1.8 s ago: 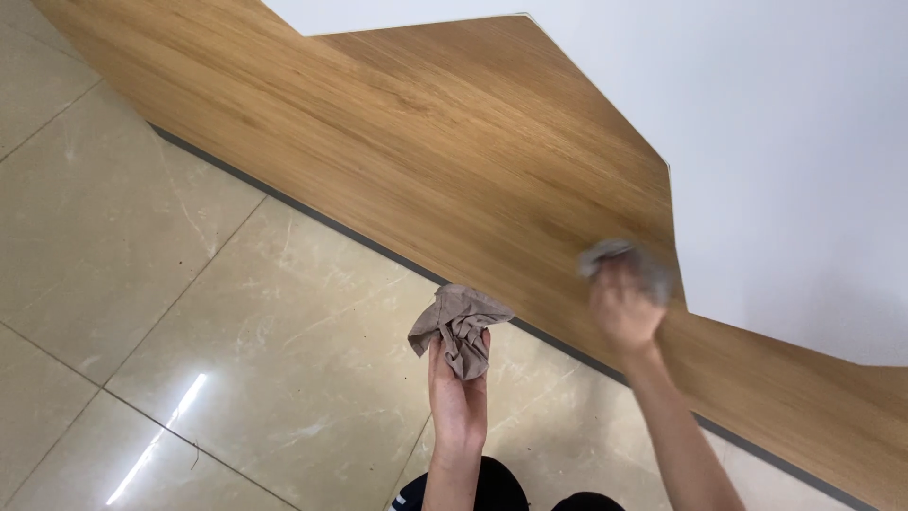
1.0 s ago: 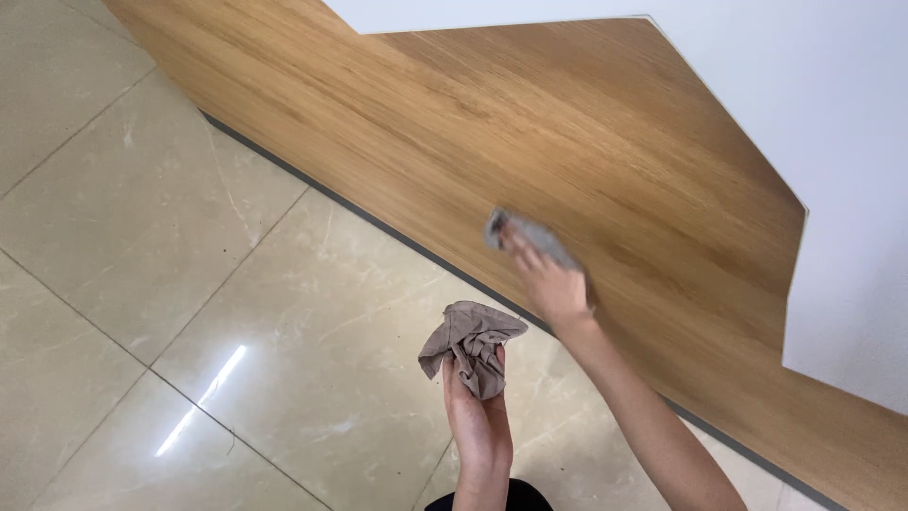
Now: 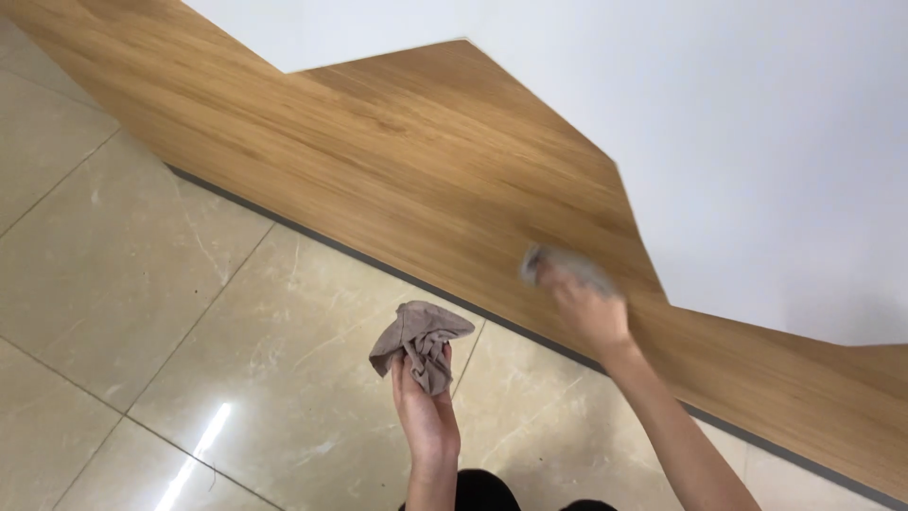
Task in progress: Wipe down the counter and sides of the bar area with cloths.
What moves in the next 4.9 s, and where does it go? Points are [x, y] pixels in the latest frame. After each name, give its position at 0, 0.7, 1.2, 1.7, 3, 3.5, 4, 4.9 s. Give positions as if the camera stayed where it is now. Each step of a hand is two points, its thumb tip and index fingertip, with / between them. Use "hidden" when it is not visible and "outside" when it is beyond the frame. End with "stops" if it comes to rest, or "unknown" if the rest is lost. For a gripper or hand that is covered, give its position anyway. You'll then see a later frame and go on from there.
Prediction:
brownish-mauve cloth: [421, 341] [566, 224] [587, 233] [589, 232] [588, 230] [540, 219] [507, 206] [608, 221]
gray cloth: [566, 270] [903, 299] [888, 278] [781, 285] [616, 314] [587, 324] [651, 300] [725, 334]
left hand: [407, 355]/[408, 331] [584, 243]/[567, 206] [611, 246]/[600, 204] [611, 245]/[597, 204] [614, 248]/[600, 210] [555, 244]/[535, 198] [540, 221]/[519, 185] [602, 237]/[614, 206]
right hand: [563, 291]/[549, 280] [837, 292]/outside [859, 276]/[907, 265] [759, 293]/[763, 282] [609, 333]/[581, 306] [566, 314]/[545, 292] [649, 331]/[634, 302] [709, 351]/[695, 325]

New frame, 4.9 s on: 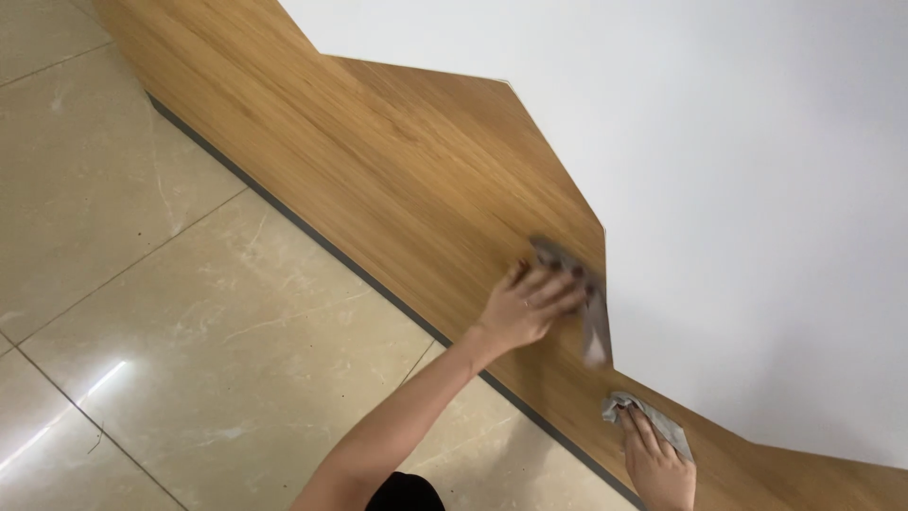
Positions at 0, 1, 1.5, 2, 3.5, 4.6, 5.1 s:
brownish-mauve cloth: [579, 291] [399, 193] [498, 212] [385, 196] [467, 254] outside [720, 136]
gray cloth: [647, 423] [642, 423] [645, 423] [647, 423] [683, 255] [845, 320] outside
left hand: [569, 303]/[589, 280] [435, 210]/[429, 191] [521, 250]/[511, 199] [420, 207]/[409, 189] [489, 269]/[475, 249] [742, 104]/[774, 9] [735, 217]/[765, 148]
right hand: [630, 435]/[624, 407] [623, 433]/[621, 408] [624, 433]/[628, 410] [629, 433]/[630, 411] [663, 330]/[668, 241] [784, 325]/[834, 293] outside

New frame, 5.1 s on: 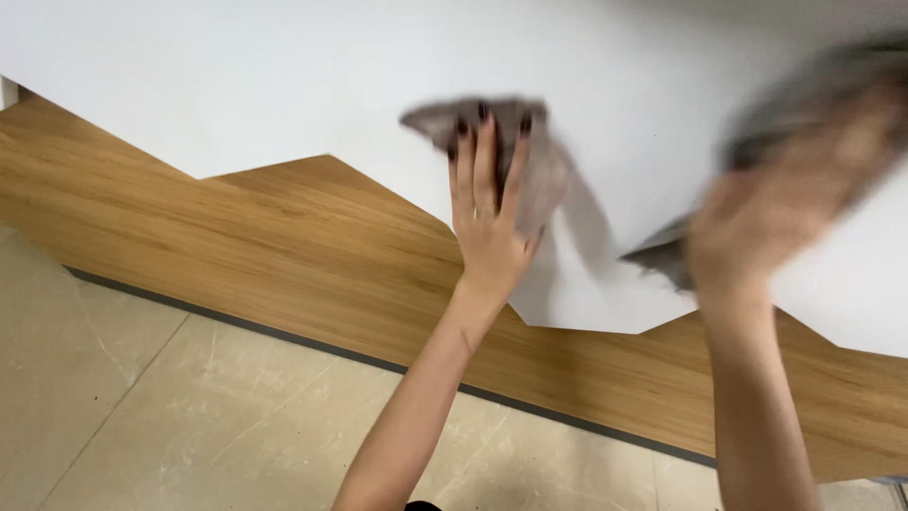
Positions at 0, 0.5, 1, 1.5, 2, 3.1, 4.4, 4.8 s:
brownish-mauve cloth: [499, 149] [447, 203] [457, 197] [480, 198] [531, 172] [780, 273] [444, 344] [429, 358]
gray cloth: [787, 156] [570, 199] [647, 103] outside outside outside [534, 78] [586, 100]
left hand: [548, 199]/[525, 150] [470, 229]/[443, 180] [483, 239]/[466, 176] [489, 241]/[490, 180] [559, 196]/[554, 144] [769, 289]/[808, 273] [446, 352]/[419, 332] [439, 365]/[409, 349]
right hand: [732, 185]/[782, 138] [608, 194]/[545, 166] [634, 147]/[655, 90] [872, 200]/outside outside outside [541, 143]/[480, 104] [574, 168]/[529, 135]

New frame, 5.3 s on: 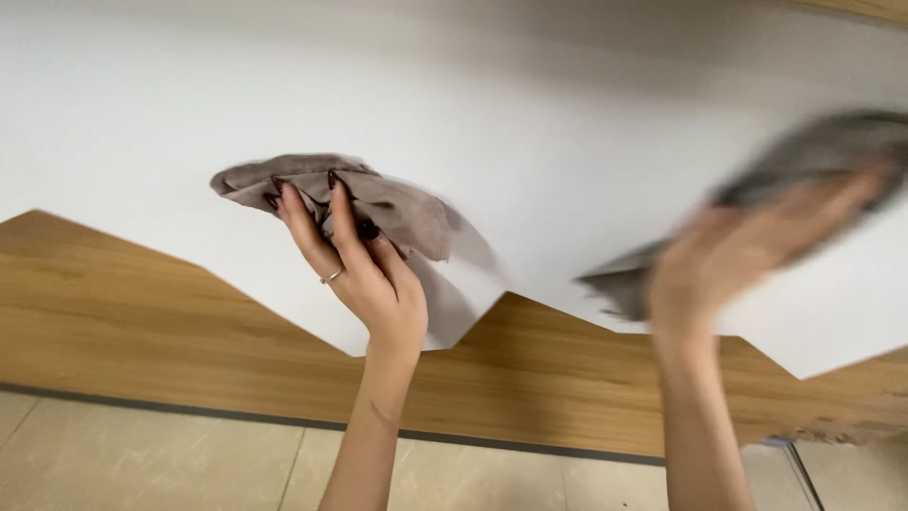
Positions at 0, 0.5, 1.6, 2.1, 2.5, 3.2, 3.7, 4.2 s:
brownish-mauve cloth: [340, 202] [409, 208] [416, 208] [418, 211] [426, 216] [413, 227] [368, 212] [382, 268]
gray cloth: [773, 192] [880, 201] outside outside outside [818, 103] [547, 240] [564, 332]
left hand: [365, 235]/[332, 189] [435, 240]/[421, 190] [440, 246]/[437, 195] [440, 248]/[432, 202] [449, 254]/[450, 210] [440, 251]/[441, 222] [424, 237]/[380, 202] [422, 277]/[405, 262]
right hand: [682, 218]/[758, 184] [786, 223]/[891, 200] outside outside outside [697, 157]/[761, 101] [524, 264]/[505, 242] [565, 344]/[552, 331]

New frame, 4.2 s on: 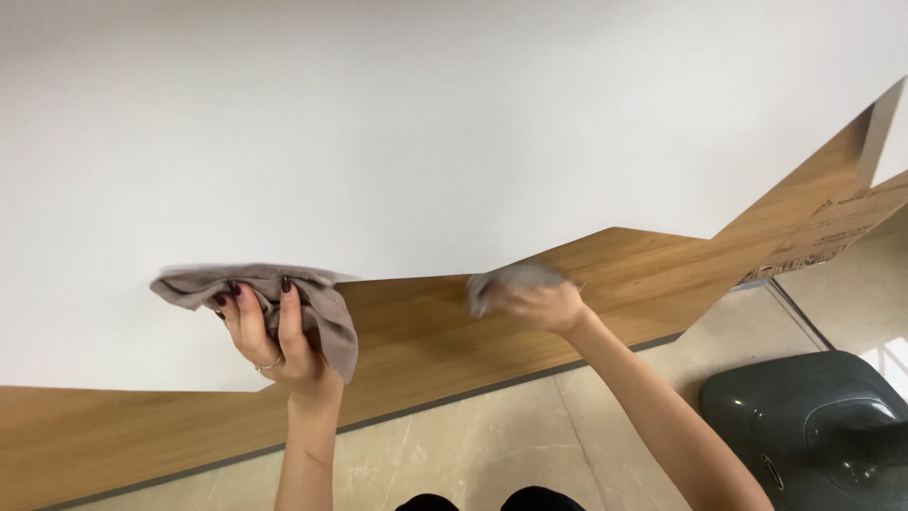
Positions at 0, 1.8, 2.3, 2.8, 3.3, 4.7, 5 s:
brownish-mauve cloth: [270, 302] hidden hidden [397, 437] [412, 410] [461, 350] [421, 363]
gray cloth: [514, 285] [702, 266] [647, 278] [595, 270] [502, 288] [547, 309] [526, 302]
right hand: [518, 296]/[500, 290] [728, 253]/[742, 255] [641, 263]/[687, 258] [564, 288]/[567, 283] [486, 298]/[472, 287] [523, 313]/[549, 305] [509, 320]/[509, 297]

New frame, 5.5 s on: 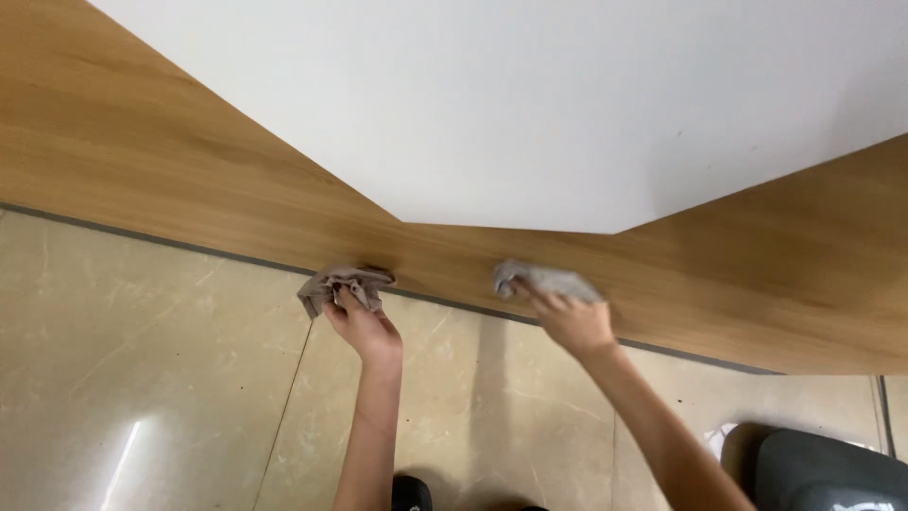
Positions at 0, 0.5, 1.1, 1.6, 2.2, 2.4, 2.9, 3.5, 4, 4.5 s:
brownish-mauve cloth: [345, 287] [337, 286] [398, 280] [415, 285] [451, 317] [439, 306] [492, 268] [509, 278] [454, 272] [457, 276]
gray cloth: [543, 282] [525, 288] [595, 250] [670, 257] [875, 255] outside outside [829, 343] [809, 353] [750, 349]
left hand: [343, 287]/[331, 276] [333, 287]/[309, 271] [356, 271]/[381, 254] [406, 285]/[398, 263] [405, 299]/[429, 276] [413, 301]/[409, 281] [497, 281]/[500, 277] [519, 282]/[528, 273] [459, 289]/[463, 270] [469, 285]/[462, 271]
right hand: [546, 304]/[514, 283] [533, 312]/[496, 288] [573, 259]/[578, 236] [605, 256]/[660, 247] [885, 269]/outside outside outside [862, 338]/[877, 337] [852, 351]/[848, 341] [767, 343]/[773, 344]

